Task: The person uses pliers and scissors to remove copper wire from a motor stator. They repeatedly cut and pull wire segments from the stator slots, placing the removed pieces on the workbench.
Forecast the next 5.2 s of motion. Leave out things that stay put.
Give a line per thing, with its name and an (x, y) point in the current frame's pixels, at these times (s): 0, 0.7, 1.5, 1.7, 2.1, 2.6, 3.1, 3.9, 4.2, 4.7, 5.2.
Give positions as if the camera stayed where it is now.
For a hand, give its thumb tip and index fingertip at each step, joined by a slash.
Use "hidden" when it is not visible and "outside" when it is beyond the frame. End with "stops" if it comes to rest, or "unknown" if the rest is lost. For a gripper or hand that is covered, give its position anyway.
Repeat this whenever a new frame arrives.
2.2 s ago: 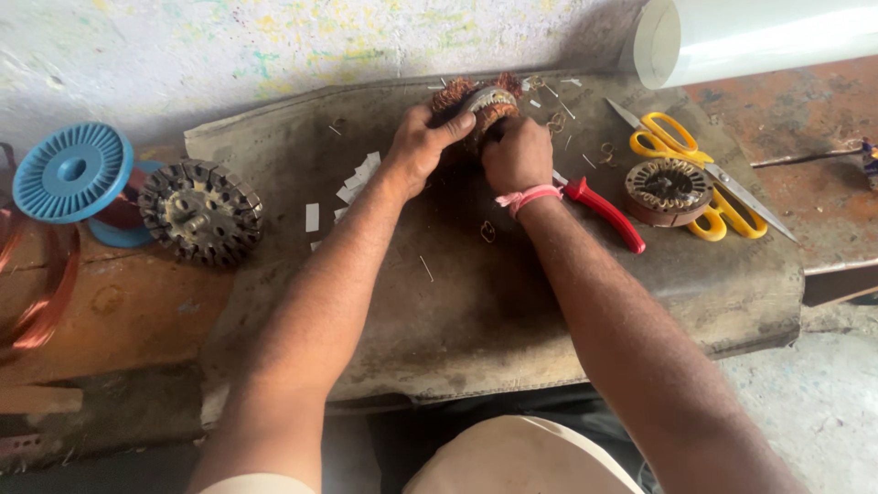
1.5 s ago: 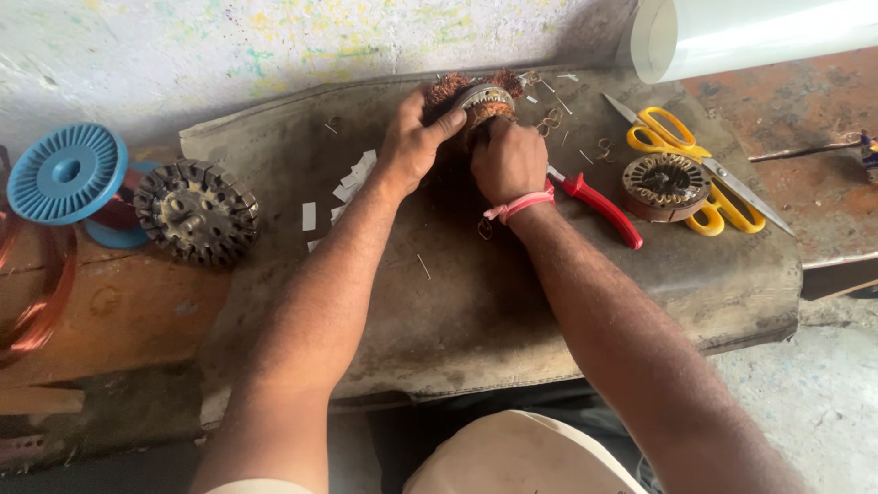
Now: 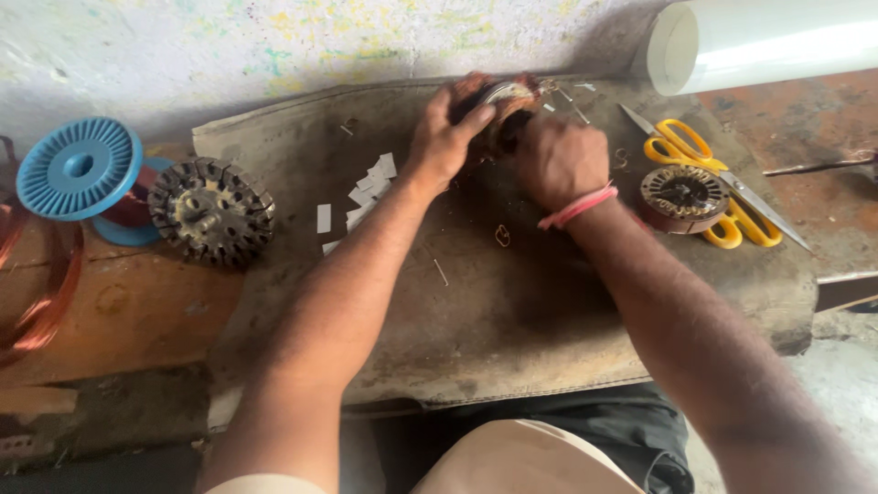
motor stator with copper windings: (505, 113) (501, 120) (506, 121) (499, 123) (500, 117) (502, 118) (502, 116) (504, 121) (506, 126) (513, 139) (508, 133)
yellow-handled scissors: (726, 178) (726, 178) (726, 178) (726, 178) (726, 178) (726, 178) (726, 178) (726, 178) (726, 178) (726, 178) (668, 164)
left hand: (492, 110)/(481, 86) (490, 102)/(482, 91) (495, 106)/(496, 92) (487, 111)/(491, 89) (488, 110)/(489, 90) (488, 109)/(492, 87) (489, 111)/(489, 88) (486, 118)/(489, 93) (492, 119)/(499, 93) (511, 138)/(498, 101) (500, 121)/(500, 114)
right hand: (521, 143)/(531, 146) (582, 81)/(587, 99) (587, 83)/(582, 107) (587, 96)/(591, 106) (519, 169)/(513, 143) (520, 164)/(516, 146) (523, 159)/(516, 148) (513, 168)/(509, 148) (736, 130)/(745, 118) (768, 196)/(781, 183) (763, 107)/(757, 101)

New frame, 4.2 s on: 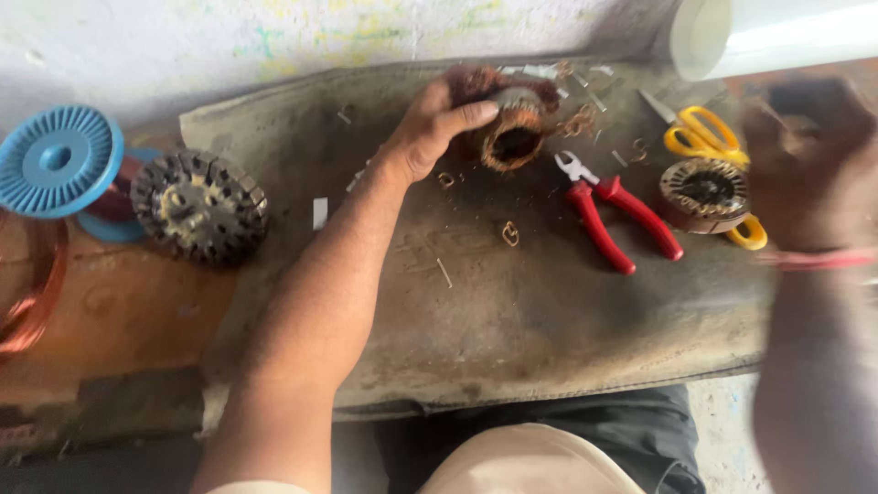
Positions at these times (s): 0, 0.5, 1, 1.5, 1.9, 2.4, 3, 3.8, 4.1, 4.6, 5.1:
yellow-handled scissors: (741, 163) (741, 163) (670, 154) (596, 144) (612, 143) (615, 147) (620, 142) (589, 168) (576, 182) (576, 193) (556, 229)
left hand: (492, 114)/(500, 84) (512, 134)/(499, 92) (501, 117)/(501, 107) (501, 115)/(497, 98) (500, 116)/(496, 99) (500, 116)/(496, 102) (497, 118)/(493, 107) (500, 114)/(496, 103) (497, 112)/(495, 94) (495, 100)/(500, 87) (504, 115)/(505, 93)
right hand: (760, 127)/(770, 115) (785, 196)/(800, 182) (789, 102)/(782, 94) (580, 150)/(588, 133) (611, 140)/(613, 125) (613, 139)/(614, 121) (633, 139)/(631, 120) (587, 185)/(601, 169) (557, 203)/(560, 185) (561, 194)/(546, 160) (535, 222)/(523, 195)

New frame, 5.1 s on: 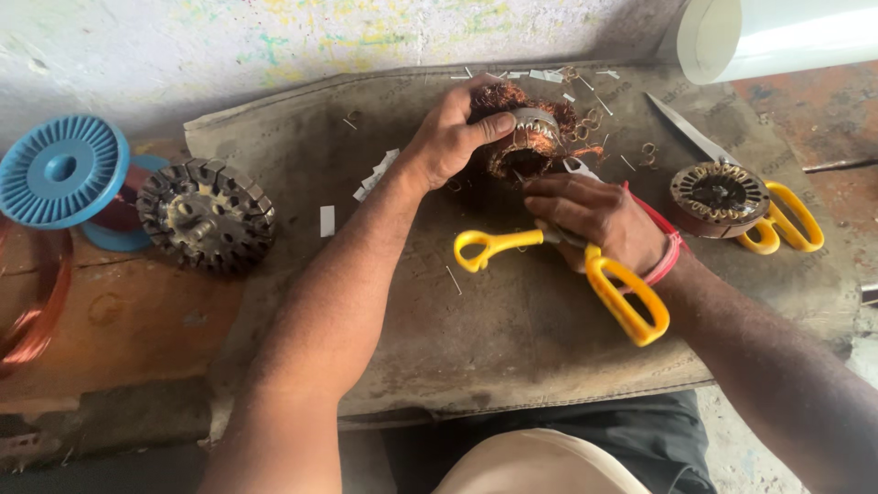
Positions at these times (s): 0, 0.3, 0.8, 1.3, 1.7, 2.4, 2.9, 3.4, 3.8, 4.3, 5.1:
motor stator with copper windings: (523, 132) (524, 130) (525, 132) (523, 131) (522, 129) (525, 127) (523, 130) (521, 126) (504, 124) stops
yellow-handled scissors: (565, 239) (566, 238) (553, 241) (555, 237) (557, 236) (549, 246) (554, 236) (583, 200) (599, 124) (597, 134) (528, 229)
left hand: (512, 121)/(513, 98) (511, 117)/(515, 97) (515, 124)/(517, 99) (514, 122)/(516, 101) (512, 120)/(516, 97) (514, 115)/(514, 96) (515, 123)/(516, 102) (506, 115)/(509, 104) (487, 98)/(494, 86) stops
right hand: (543, 231)/(532, 203) (547, 234)/(529, 197) (539, 237)/(525, 200) (542, 231)/(527, 197) (551, 236)/(528, 199) (532, 241)/(523, 201) (544, 231)/(527, 198) (559, 194)/(544, 174) (563, 139)/(548, 129) (558, 145)/(544, 137) (519, 219)/(507, 187)

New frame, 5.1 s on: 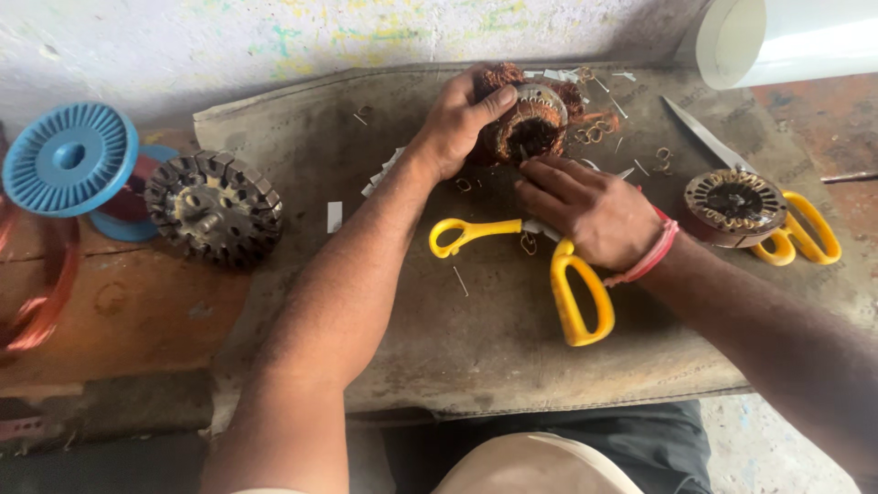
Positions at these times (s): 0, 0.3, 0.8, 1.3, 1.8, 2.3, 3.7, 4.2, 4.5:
yellow-handled scissors: (545, 229) (607, 188) (628, 143) (610, 155) (558, 218) (545, 246) (538, 216) (537, 206) (594, 220)
left hand: (509, 93)/(515, 82) (519, 108)/(523, 90) (516, 103)/(524, 89) (517, 107)/(523, 93) (522, 101)/(524, 86) (530, 113)/(526, 83) (526, 73)/(523, 75) (500, 63)/(508, 71) (528, 91)/(505, 62)
right hand: (535, 219)/(524, 185) (574, 184)/(565, 166) (584, 153)/(566, 140) (571, 163)/(559, 145) (531, 206)/(526, 184) (548, 223)/(528, 197) (553, 204)/(526, 192) (541, 191)/(520, 179) (572, 199)/(553, 182)

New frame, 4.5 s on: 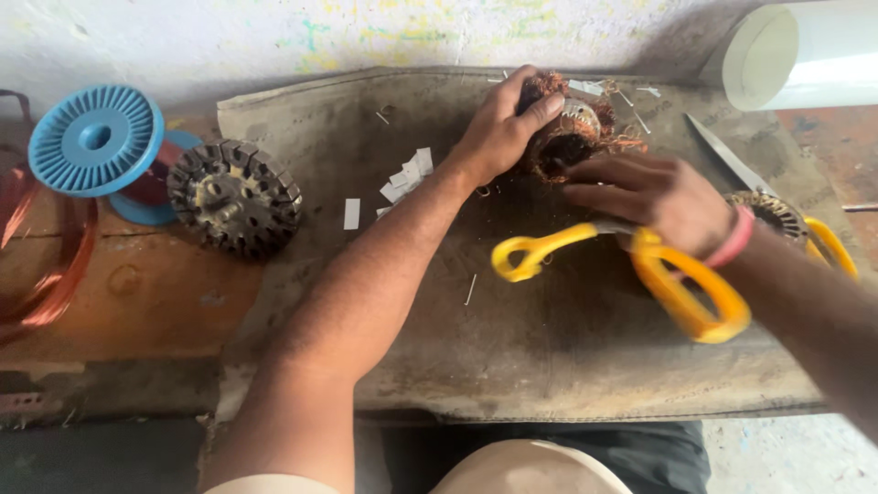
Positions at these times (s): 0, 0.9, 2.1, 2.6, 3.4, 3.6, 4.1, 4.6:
yellow-handled scissors: (617, 228) (620, 230) (606, 224) (617, 225) (690, 201) (642, 217) (602, 256) (597, 238)
left hand: (557, 96)/(532, 66) (566, 110)/(560, 77) (570, 121)/(543, 77) (568, 121)/(538, 79) (562, 122)/(550, 88) (567, 118)/(548, 82) (548, 105)/(560, 79) (564, 110)/(574, 84)
right hand: (596, 205)/(578, 188) (588, 211)/(577, 188) (584, 211)/(572, 179) (600, 219)/(583, 182) (620, 176)/(612, 167) (606, 191)/(595, 187) (570, 247)/(564, 204) (577, 224)/(566, 190)

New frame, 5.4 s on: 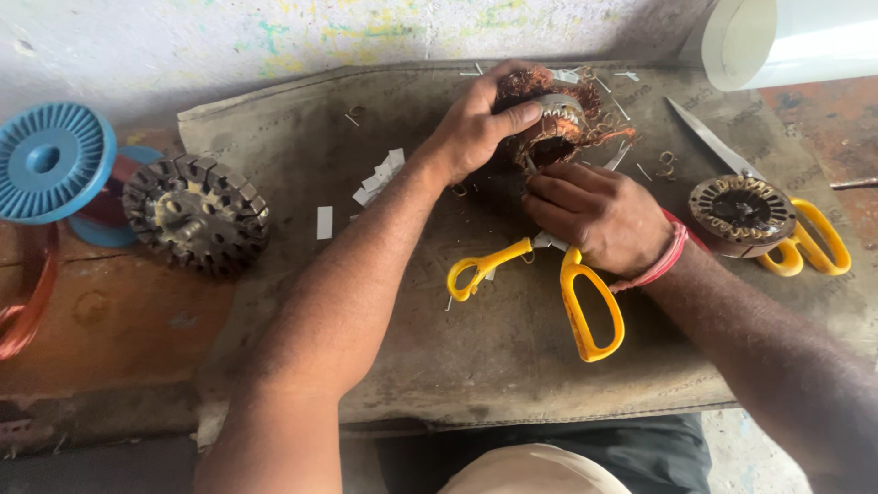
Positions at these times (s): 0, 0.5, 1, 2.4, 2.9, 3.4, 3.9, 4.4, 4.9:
yellow-handled scissors: (553, 240) (544, 210) (612, 215) (575, 209) (578, 221) (577, 237) (577, 235) (581, 229) (567, 238)
left hand: (540, 115)/(547, 84) (519, 84)/(504, 60) (538, 104)/(538, 72) (532, 120)/(506, 70) (567, 135)/(557, 89) (519, 103)/(528, 65) (524, 120)/(537, 80) (529, 120)/(541, 82) (531, 119)/(542, 81)
right hand: (544, 227)/(529, 197) (551, 188)/(541, 178) (585, 195)/(577, 168) (558, 199)/(546, 166) (559, 214)/(545, 180) (547, 219)/(543, 190) (546, 216)/(540, 188) (542, 212)/(538, 185) (541, 224)/(530, 187)

